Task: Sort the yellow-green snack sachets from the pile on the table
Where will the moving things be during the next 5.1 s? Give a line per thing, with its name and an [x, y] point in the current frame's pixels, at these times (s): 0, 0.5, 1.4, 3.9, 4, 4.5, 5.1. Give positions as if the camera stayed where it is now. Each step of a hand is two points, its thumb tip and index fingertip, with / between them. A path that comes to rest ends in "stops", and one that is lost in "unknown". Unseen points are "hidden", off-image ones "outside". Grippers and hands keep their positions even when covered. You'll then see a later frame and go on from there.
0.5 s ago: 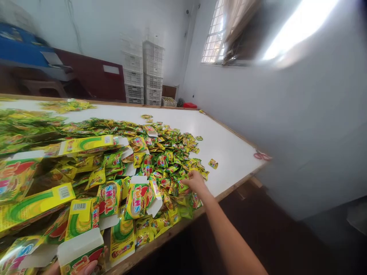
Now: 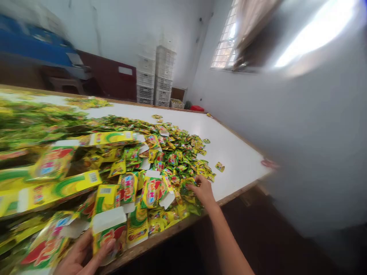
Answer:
small yellow-green snack carton: [110, 235] [113, 245] [101, 249] hidden hidden hidden hidden
green snack sachets: [189, 184] [115, 218] [102, 226] hidden hidden hidden hidden
green snack sachets: hidden hidden hidden [206, 184] [203, 180] [191, 190] [149, 223]
left hand: [116, 235]/[110, 223] [110, 242]/[120, 222] [109, 245]/[118, 227] unknown
right hand: [192, 184]/[198, 183] [113, 225]/[105, 216] [114, 223]/[108, 232] [206, 179]/[208, 180] [207, 173]/[208, 173] [196, 187]/[201, 186] [155, 228]/[157, 210]

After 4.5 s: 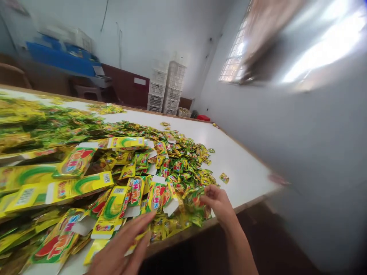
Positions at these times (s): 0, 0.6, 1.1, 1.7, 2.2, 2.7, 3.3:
small yellow-green snack carton: [112, 210] [112, 210] [115, 211] [102, 238] [121, 239] stops
green snack sachets: [195, 199] [154, 226] [161, 235] [130, 246] [135, 219] [126, 233] hidden
right hand: [200, 196]/[205, 195] [160, 232]/[162, 215] [157, 239]/[157, 242] [123, 256]/[117, 245] [138, 225]/[130, 219] [126, 235]/[123, 238] [107, 255]/[108, 248]

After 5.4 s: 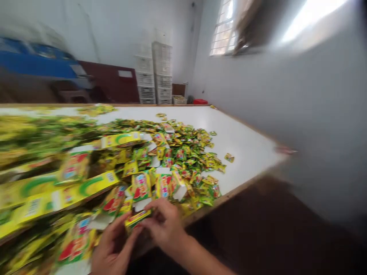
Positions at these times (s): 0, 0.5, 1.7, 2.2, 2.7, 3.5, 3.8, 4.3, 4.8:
small yellow-green snack carton: [138, 218] [137, 229] [137, 225] hidden hidden hidden hidden hidden hidden
small yellow-green snack carton: [164, 184] [164, 184] [164, 184] [164, 184] [164, 184] [145, 222] [140, 223] [129, 230] [128, 234]
green snack sachets: hidden hidden hidden [209, 182] [206, 175] [190, 172] [137, 213] hidden hidden
right hand: [138, 224]/[141, 213] [143, 216]/[140, 220] [145, 231]/[137, 226] [212, 192]/[214, 183] [205, 172]/[207, 172] [191, 178]/[188, 173] [143, 218]/[132, 220] [137, 228]/[128, 234] [134, 226]/[131, 235]

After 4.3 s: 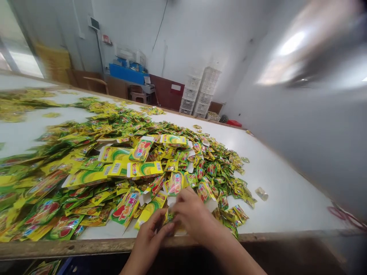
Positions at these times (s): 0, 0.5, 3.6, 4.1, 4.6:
small yellow-green snack carton: [204, 211] [204, 211] [204, 211] [199, 202] [191, 213]
green snack sachets: hidden hidden [264, 217] [247, 208] [245, 211]
right hand: [179, 215]/[174, 216] [176, 213]/[174, 218] [263, 217]/[256, 214] [254, 215]/[250, 207] [244, 211]/[242, 202]

